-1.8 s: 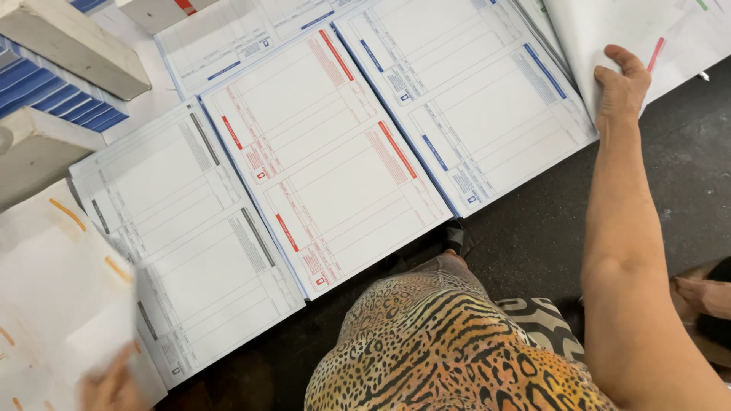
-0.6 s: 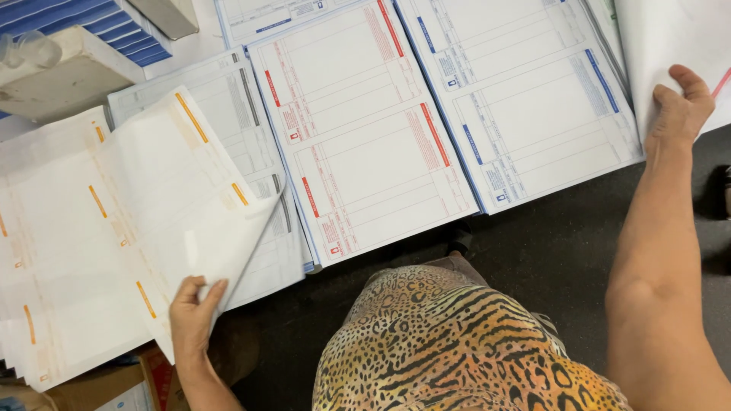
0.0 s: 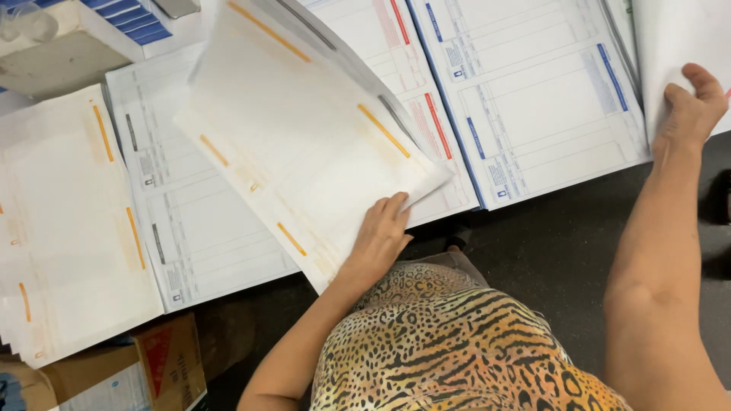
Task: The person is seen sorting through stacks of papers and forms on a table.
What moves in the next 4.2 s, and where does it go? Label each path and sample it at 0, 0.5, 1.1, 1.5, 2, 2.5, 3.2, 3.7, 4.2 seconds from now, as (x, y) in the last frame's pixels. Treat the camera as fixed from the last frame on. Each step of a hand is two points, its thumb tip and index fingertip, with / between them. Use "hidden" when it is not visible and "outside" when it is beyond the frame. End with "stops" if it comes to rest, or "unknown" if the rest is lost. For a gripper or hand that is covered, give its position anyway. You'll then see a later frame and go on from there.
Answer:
bundle of collated printed forms: (688, 51) (707, 41) outside outside outside outside outside outside (718, 10)
set of forms with orange-printed top sheet: (303, 137) (324, 145) (386, 131) (519, 78) (510, 72) (601, 35) (565, 73) outside hidden
left hand: (398, 229)/(404, 208) (406, 215)/(391, 217) (451, 182)/(460, 153) (592, 180)/(590, 168) (559, 161)/(549, 160) (686, 134)/(714, 123) (690, 126)/(671, 122) outside (447, 34)/(396, 26)
right hand: (669, 88)/(690, 64) (685, 88)/(703, 65) (700, 91)/(724, 60) outside outside outside outside outside outside

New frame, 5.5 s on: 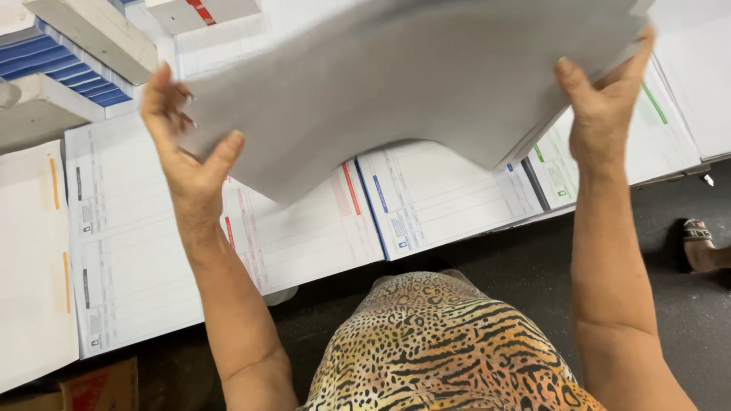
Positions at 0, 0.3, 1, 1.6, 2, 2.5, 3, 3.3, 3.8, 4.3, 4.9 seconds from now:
bundle of collated printed forms: (411, 86) (400, 77) (382, 89) (692, 74) (714, 58) (667, 67) hidden hidden hidden hidden hidden
left hand: (242, 133)/(164, 70) (249, 122)/(215, 104) (246, 105)/(215, 82) (395, 156)/(391, 137) (392, 155)/(392, 139) (383, 155)/(380, 138) (147, 233)/(133, 210) (60, 321)/(42, 306) (148, 287)/(145, 267) (107, 292)/(118, 277) (108, 286)/(122, 272)
right hand: (565, 65)/(616, 17) (554, 70)/(577, 51) (525, 95)/(539, 61) outside outside (697, 116)/(730, 90) (392, 93)/(400, 110) (245, 137)/(233, 126) (76, 148)/(60, 138) (55, 122)/(34, 109) (60, 102)/(64, 104)

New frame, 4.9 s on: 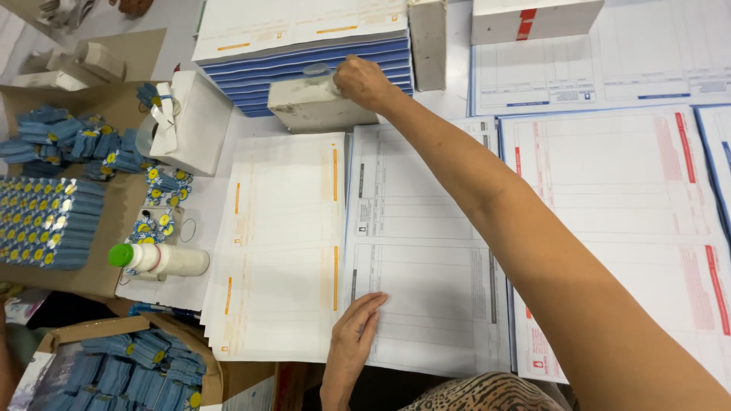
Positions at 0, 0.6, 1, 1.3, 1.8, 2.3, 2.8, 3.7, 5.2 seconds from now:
bundle of forms with orange-printed top sheet: (283, 243) (283, 243) (283, 243) (283, 243) (276, 281) (294, 270) (429, 298) (652, 280) outside
set of forms with orange-printed top sheet: hidden hidden hidden hidden hidden (248, 313) (265, 285) (343, 314) (650, 338)
left hand: (375, 312)/(384, 298) (350, 276)/(347, 253) (381, 320)/(379, 310) (273, 375)/(273, 388) (247, 405)/(250, 395) (286, 388)/(284, 368) (258, 364)/(247, 374) (406, 401)/(423, 387) outside
right hand: (344, 84)/(347, 87) (340, 149)/(342, 146) (379, 311)/(406, 298) (319, 331)/(304, 313) (293, 352)/(297, 346) (303, 301)/(245, 299) outside/(415, 406) (678, 400)/(673, 391) outside

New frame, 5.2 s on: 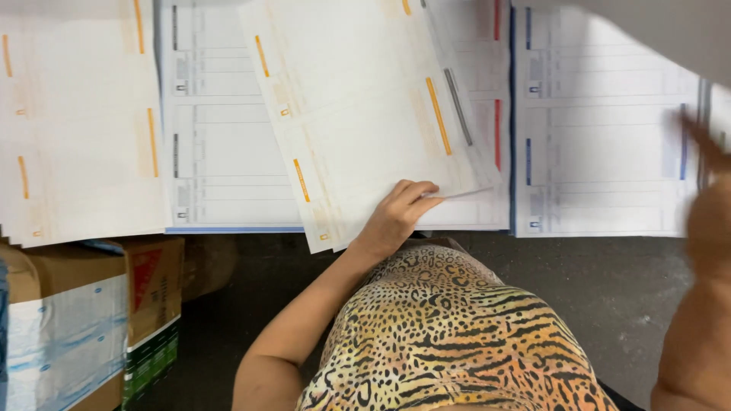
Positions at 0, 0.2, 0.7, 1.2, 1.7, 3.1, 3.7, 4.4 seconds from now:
bundle of forms with orange-printed top sheet: (662, 29) (622, 89) (635, 103) (672, 93) outside outside outside outside
set of forms with orange-printed top sheet: (360, 108) (394, 96) (401, 95) (412, 87) (490, 86) (608, 81) (607, 85) (710, 77)
left hand: (423, 208)/(438, 195) (446, 222)/(449, 209) (441, 207)/(439, 203) (393, 170)/(382, 177) (488, 148)/(467, 135) (637, 216)/(639, 197) (600, 205)/(596, 194) outside
right hand: (637, 146)/(612, 123) (609, 193)/(601, 177) (608, 224)/(603, 206) (669, 208)/(671, 200) outside outside outside outside

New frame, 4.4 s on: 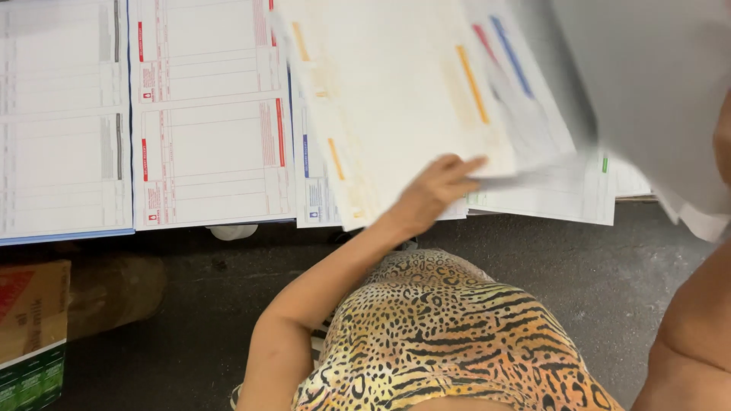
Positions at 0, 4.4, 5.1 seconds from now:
bundle of forms with orange-printed top sheet: (651, 91) (467, 116) (500, 132)
set of forms with orange-printed top sheet: hidden (148, 146) (199, 132)
left hand: (456, 184)/(483, 181) (218, 235)/(224, 225) (245, 219)/(243, 217)
right hand: (662, 102)/(687, 29) (487, 154)/(502, 138) (491, 157)/(519, 134)

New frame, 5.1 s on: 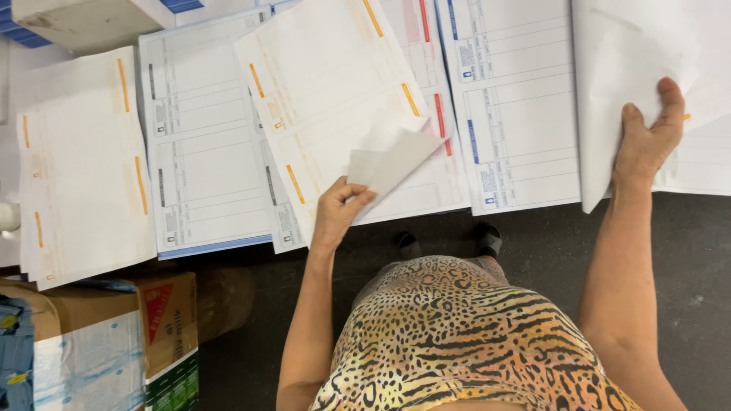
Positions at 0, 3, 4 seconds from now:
bundle of forms with orange-printed top sheet: (640, 80) hidden outside
set of forms with orange-printed top sheet: (337, 114) (592, 58) (638, 99)
left hand: (375, 197)/(370, 196) (632, 155)/(650, 149) (713, 133)/(693, 123)

